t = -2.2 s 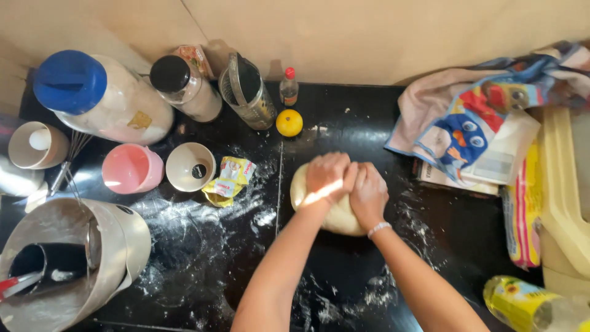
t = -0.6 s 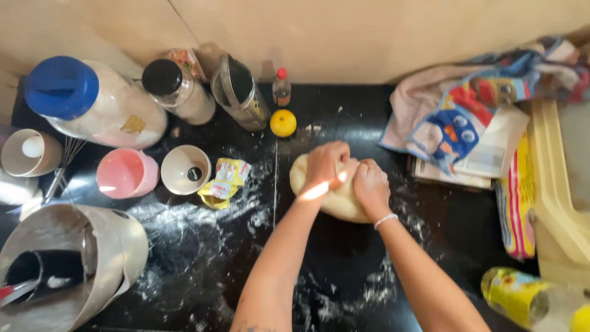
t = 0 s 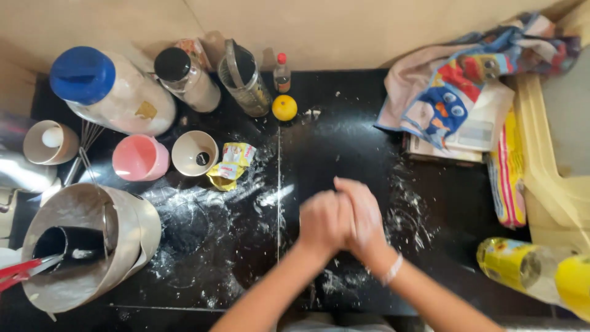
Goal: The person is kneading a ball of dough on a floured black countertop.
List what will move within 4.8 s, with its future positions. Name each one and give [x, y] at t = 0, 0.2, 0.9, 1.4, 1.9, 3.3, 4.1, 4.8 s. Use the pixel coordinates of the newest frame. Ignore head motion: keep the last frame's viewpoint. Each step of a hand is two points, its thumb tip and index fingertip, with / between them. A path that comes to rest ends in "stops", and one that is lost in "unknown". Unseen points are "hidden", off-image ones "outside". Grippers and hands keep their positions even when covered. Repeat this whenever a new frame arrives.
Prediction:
ball of pale dough: [333, 213] [334, 230] [327, 172] [333, 208] [320, 211] [333, 207] [338, 190] [328, 209]
left hand: [347, 203]/[339, 214] [349, 256]/[341, 258] [340, 131]/[334, 137] [336, 164]/[330, 176] [347, 218]/[339, 227] [362, 203]/[355, 215] [326, 136]/[321, 152] [333, 182]/[330, 187]
right hand: [347, 202]/[336, 183] [354, 256]/[342, 236] [351, 137]/[350, 143] [365, 162]/[354, 158] [351, 218]/[342, 197] [366, 198]/[357, 182] [368, 171]/[367, 180] [372, 200]/[364, 198]

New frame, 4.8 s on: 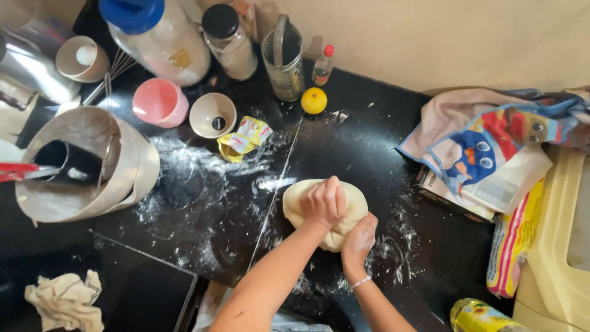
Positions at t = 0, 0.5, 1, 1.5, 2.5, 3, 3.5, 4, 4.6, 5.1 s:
ball of pale dough: [325, 212] [331, 193] [324, 218] [334, 196] [313, 225] [326, 199] [329, 200] [331, 201] [332, 209] [333, 204]
left hand: [341, 188]/[336, 191] [359, 134]/[349, 141] [327, 217]/[324, 226] [363, 160]/[350, 168] [332, 224]/[324, 235] [364, 168]/[350, 175] [310, 197]/[292, 182] [340, 225]/[338, 201] [330, 244]/[349, 241] [302, 241]/[309, 238]
right hand: [371, 218]/[364, 213] [360, 214]/[361, 215] [360, 231]/[363, 220] [363, 227]/[362, 224] [299, 256]/[298, 260] [375, 227]/[375, 220] [365, 183]/[360, 183] [383, 181]/[383, 182] [336, 197]/[339, 218] [333, 162]/[338, 170]

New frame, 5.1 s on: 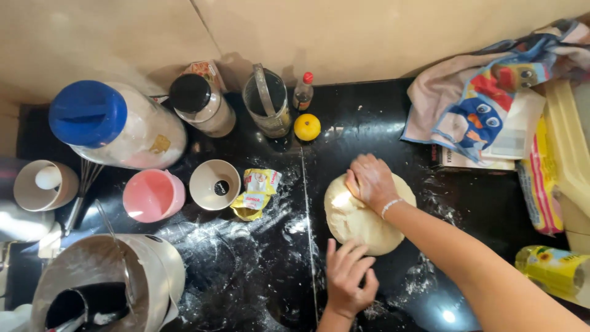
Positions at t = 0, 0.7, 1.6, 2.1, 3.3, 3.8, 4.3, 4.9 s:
ball of pale dough: [368, 212] [399, 231] [375, 191] [376, 206] [386, 255] [370, 194] [370, 208] [383, 228]
left hand: [368, 267]/[373, 262] [334, 224]/[338, 214] [330, 185]/[336, 184] [357, 191]/[352, 198] [390, 285]/[379, 250] [363, 176]/[352, 166] [352, 151]/[346, 157] [402, 258]/[383, 223]
right hand: [349, 172]/[357, 178] [413, 252]/[428, 258] [353, 188]/[366, 196] [404, 176]/[396, 172] [392, 278]/[396, 241] [365, 172]/[365, 162] [368, 154]/[380, 163] [388, 254]/[383, 224]

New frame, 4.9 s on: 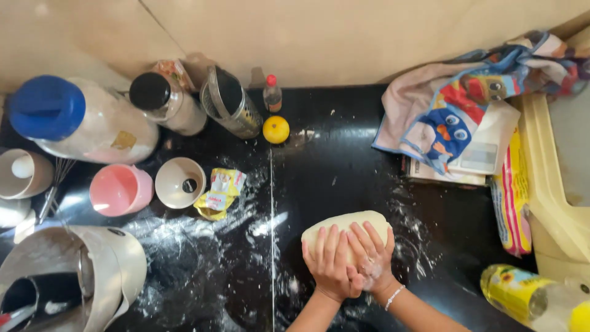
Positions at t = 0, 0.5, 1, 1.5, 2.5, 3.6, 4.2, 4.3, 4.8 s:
ball of pale dough: [346, 240] [336, 196] [340, 207] [352, 232] [339, 219] [336, 209] [335, 213] [331, 209] [347, 220]
left hand: [357, 272]/[345, 234] [329, 165]/[320, 173] [307, 180]/[306, 170] [320, 231]/[315, 217] [353, 247]/[360, 229] [342, 258]/[351, 234] [340, 260]/[349, 250] [341, 258]/[348, 246] [339, 263]/[352, 251]
right hand: [350, 265]/[349, 235] [329, 164]/[338, 172] [380, 174]/[375, 173] [324, 225]/[339, 231] [325, 188]/[343, 197] [301, 184]/[320, 190] [299, 198]/[309, 200] [294, 183]/[304, 184] [304, 255]/[328, 249]

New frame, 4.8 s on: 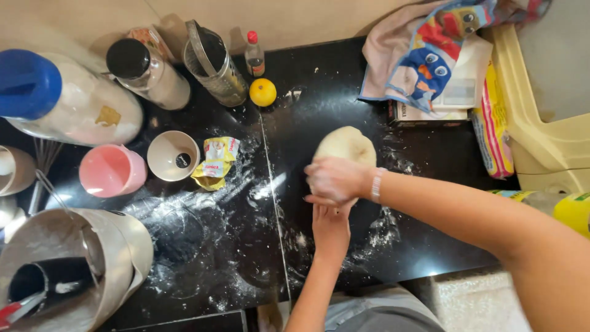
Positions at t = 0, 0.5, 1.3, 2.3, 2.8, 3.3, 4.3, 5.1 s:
ball of pale dough: [345, 164] [340, 162] [363, 158] [343, 146] [345, 151] [338, 121] [347, 174] [332, 182]
left hand: [343, 209]/[353, 195] [329, 224]/[334, 206] [321, 238]/[318, 221] [334, 184]/[336, 174] [360, 204]/[352, 181] [339, 123]/[335, 104] [314, 175]/[315, 165] [331, 187]/[327, 174]
right hand: [309, 200]/[331, 192] [308, 185]/[316, 184] [354, 193]/[365, 189] [337, 196]/[342, 172] [357, 189]/[355, 173] [335, 129]/[350, 120] [383, 159]/[377, 154] [340, 178]/[341, 179]

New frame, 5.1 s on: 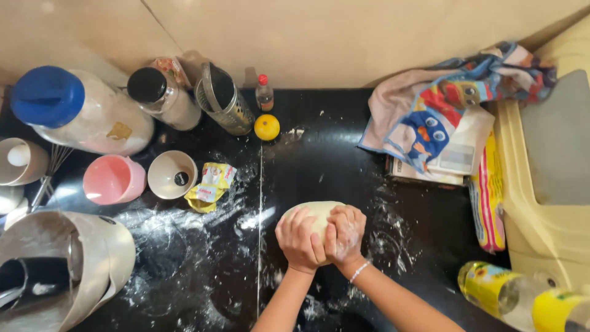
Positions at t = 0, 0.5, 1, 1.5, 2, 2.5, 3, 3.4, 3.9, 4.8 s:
ball of pale dough: [319, 229] [315, 180] [324, 228] [317, 216] [324, 182] [325, 232] [323, 213] [325, 182] [333, 231] [327, 196]
left hand: [316, 235]/[316, 220] [309, 145]/[310, 143] [325, 225]/[317, 197] [317, 219]/[316, 195] [323, 144]/[317, 140] [322, 219]/[324, 205] [316, 204]/[319, 180] [316, 144]/[315, 135] [328, 239]/[322, 253] [306, 165]/[309, 172]
right hand: [328, 225]/[329, 225] [326, 139]/[327, 144] [336, 225]/[333, 208] [333, 218]/[331, 198] [338, 146]/[338, 139] [331, 226]/[337, 244] [327, 212]/[334, 219] [338, 147]/[337, 148] [339, 241]/[345, 252] [333, 168]/[338, 177]

